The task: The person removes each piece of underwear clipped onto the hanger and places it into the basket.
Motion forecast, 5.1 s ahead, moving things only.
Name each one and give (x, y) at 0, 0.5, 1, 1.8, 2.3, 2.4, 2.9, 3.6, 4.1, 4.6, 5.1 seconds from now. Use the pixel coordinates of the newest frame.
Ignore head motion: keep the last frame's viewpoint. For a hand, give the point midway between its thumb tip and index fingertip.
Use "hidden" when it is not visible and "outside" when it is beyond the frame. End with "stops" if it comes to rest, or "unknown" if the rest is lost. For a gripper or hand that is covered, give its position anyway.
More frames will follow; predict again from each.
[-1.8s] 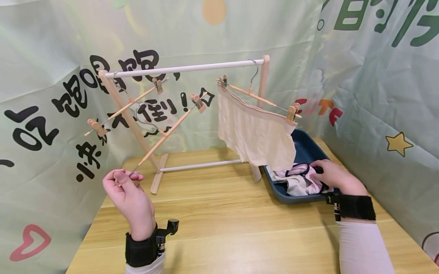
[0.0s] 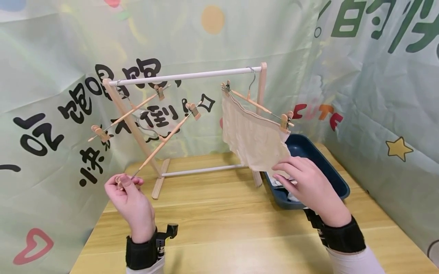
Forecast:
wooden clip hanger: (166, 141) (165, 141) (163, 141) (152, 133) (146, 118) (145, 114) (144, 107) (146, 100) (147, 101) (147, 104) (147, 108)
left hand: (123, 176) (124, 175) (125, 173) (111, 163) (105, 143) (104, 138) (104, 125) (109, 115) (111, 115) (111, 118) (113, 122)
right hand: (277, 175) (270, 180) (267, 183) (264, 184) (263, 185) stops

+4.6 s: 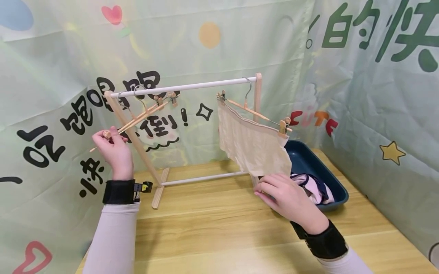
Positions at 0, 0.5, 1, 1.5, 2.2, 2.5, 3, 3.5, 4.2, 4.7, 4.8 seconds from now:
left hand: (112, 128) (114, 133) (115, 135) (112, 131) (139, 123) (169, 128) (202, 127) (228, 123) (257, 122) (272, 124) (277, 125)

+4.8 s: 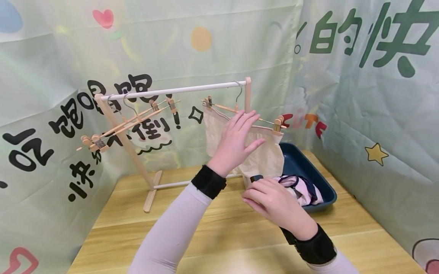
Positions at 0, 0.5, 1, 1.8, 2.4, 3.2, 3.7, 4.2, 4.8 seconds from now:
wooden clip hanger: (239, 113) (239, 113) (239, 113) (235, 114) (233, 116) (232, 116) (233, 114) (231, 111) (225, 107)
beige underwear: (252, 158) (252, 158) (252, 158) (224, 140) (241, 164) (237, 151) (235, 149) (233, 147) (229, 145)
left hand: (266, 128) (278, 129) (281, 131) (268, 142) (248, 134) (226, 129) (221, 129) (217, 127) (209, 127)
right hand: (247, 200) (245, 203) (244, 205) (243, 206) stops

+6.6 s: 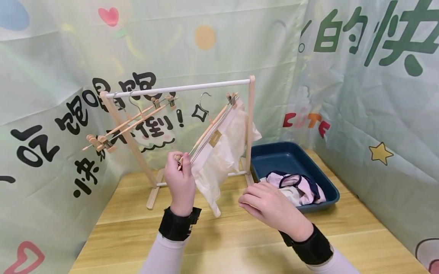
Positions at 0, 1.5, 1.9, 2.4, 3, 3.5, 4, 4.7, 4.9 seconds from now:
wooden clip hanger: (211, 127) (209, 150) (212, 153) (218, 158) (229, 168) (236, 177) (237, 180) stops
beige underwear: (219, 158) (214, 179) (215, 181) (223, 185) (232, 195) (237, 203) (238, 205) (242, 208) (242, 207)
left hand: (189, 156) (180, 179) (180, 181) (181, 180) (187, 184) (192, 186) (194, 188) (197, 190) (198, 189)
right hand: (243, 206) (240, 207) (242, 204) (253, 185) (281, 160) (283, 158) (283, 161) (284, 167) (283, 168)

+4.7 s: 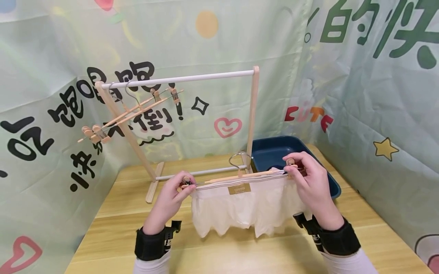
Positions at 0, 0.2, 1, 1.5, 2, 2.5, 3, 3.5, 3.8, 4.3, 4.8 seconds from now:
wooden clip hanger: (239, 177) (239, 177) (235, 179) (232, 184) (228, 190) (228, 191) (228, 191) (227, 191) stops
left hand: (198, 185) (199, 184) (200, 185) (206, 180) (229, 185) (232, 191) (230, 191) stops
right hand: (288, 163) (287, 164) (282, 170) (276, 175) (268, 180) (265, 182) (264, 182) stops

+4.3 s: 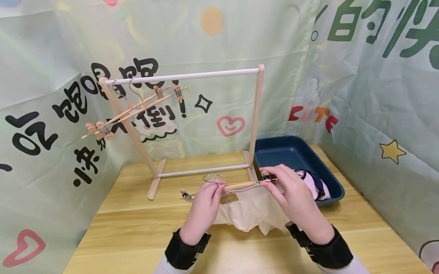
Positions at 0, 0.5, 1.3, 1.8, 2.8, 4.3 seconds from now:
wooden clip hanger: (227, 188) (227, 188) (228, 189) (229, 189) (231, 193) (236, 197)
beige underwear: (246, 211) (246, 211) (245, 226) stops
left hand: (229, 191) (229, 190) (230, 192) (230, 192) (233, 194) (241, 200)
right hand: (265, 178) (266, 179) (266, 180) (266, 180) (254, 187) (242, 201)

